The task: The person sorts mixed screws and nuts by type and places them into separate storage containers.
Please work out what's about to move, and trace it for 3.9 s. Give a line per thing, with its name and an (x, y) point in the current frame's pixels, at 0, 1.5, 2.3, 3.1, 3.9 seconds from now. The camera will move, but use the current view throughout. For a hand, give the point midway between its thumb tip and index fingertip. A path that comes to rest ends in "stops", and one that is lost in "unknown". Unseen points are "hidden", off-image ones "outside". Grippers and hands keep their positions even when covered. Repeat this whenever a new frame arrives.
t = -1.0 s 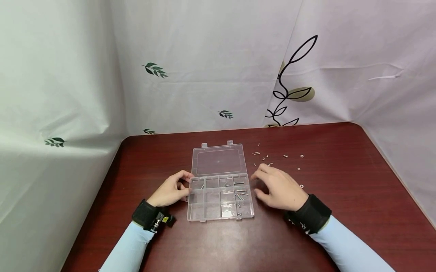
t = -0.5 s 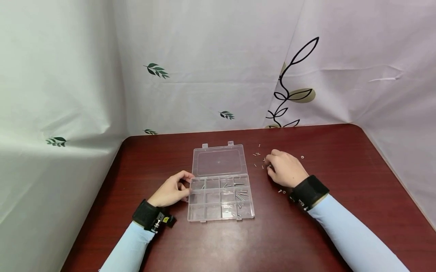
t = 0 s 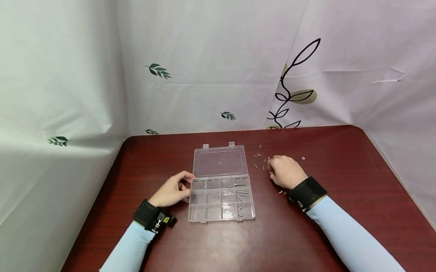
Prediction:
short silver screw: (271, 171) (241, 214) (241, 214) hidden hidden
right hand: (275, 173) (248, 209) (273, 179) (290, 159) (288, 165)

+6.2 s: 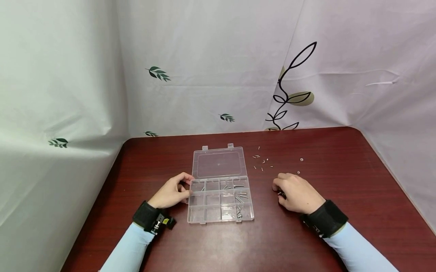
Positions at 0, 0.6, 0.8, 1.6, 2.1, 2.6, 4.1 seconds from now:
short silver screw: (279, 193) (279, 195) (277, 195) (254, 207) hidden hidden hidden
right hand: (282, 195) (285, 196) (284, 196) (256, 211) (254, 204) (276, 196) (287, 197)

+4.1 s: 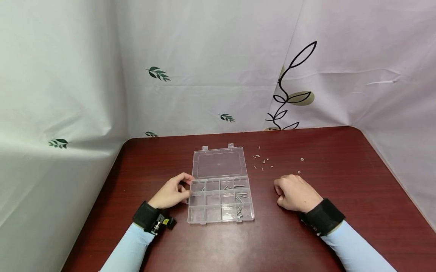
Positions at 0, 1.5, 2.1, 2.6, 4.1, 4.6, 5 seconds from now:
small silver nut: (281, 195) (282, 194) (261, 192) (230, 195) hidden hidden hidden
silver hex nut: (310, 202) (310, 202) (310, 202) (310, 202) (310, 202) (309, 205) (301, 206)
right hand: (288, 197) (288, 197) (267, 193) (234, 196) (309, 205) (315, 209) (307, 209)

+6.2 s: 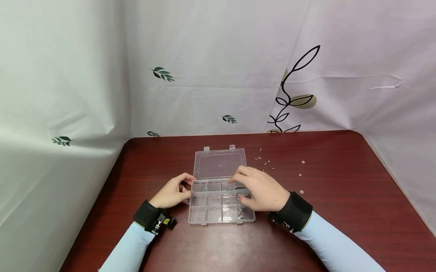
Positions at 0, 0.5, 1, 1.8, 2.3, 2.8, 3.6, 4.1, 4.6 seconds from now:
silver hex nut: (301, 192) (301, 192) (301, 192) (302, 195) (277, 188) (239, 191) (227, 203) stops
right hand: (237, 191) (276, 189) (302, 195) (308, 197) (283, 190) (246, 193) (252, 187) (286, 165) (301, 160)

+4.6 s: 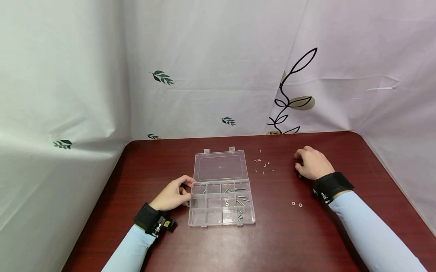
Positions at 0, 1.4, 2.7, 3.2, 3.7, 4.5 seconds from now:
silver hex nut: (300, 162) (248, 185) hidden hidden hidden hidden
small silver nut: (300, 177) (300, 177) hidden hidden (299, 176) (288, 180)
right hand: (300, 161) (250, 186) (268, 182) (294, 175) (302, 177) (294, 182)

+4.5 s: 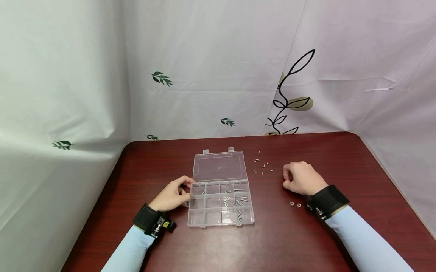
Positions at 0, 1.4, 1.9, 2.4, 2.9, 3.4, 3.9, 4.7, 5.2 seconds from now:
silver hex nut: (298, 205) (298, 205) (298, 205) (298, 205) (296, 204) (268, 198) (239, 198) (230, 205) (230, 205)
right hand: (292, 182) (252, 199) (285, 201) (299, 206) (301, 207) (274, 201) (245, 200) (258, 199) (285, 207)

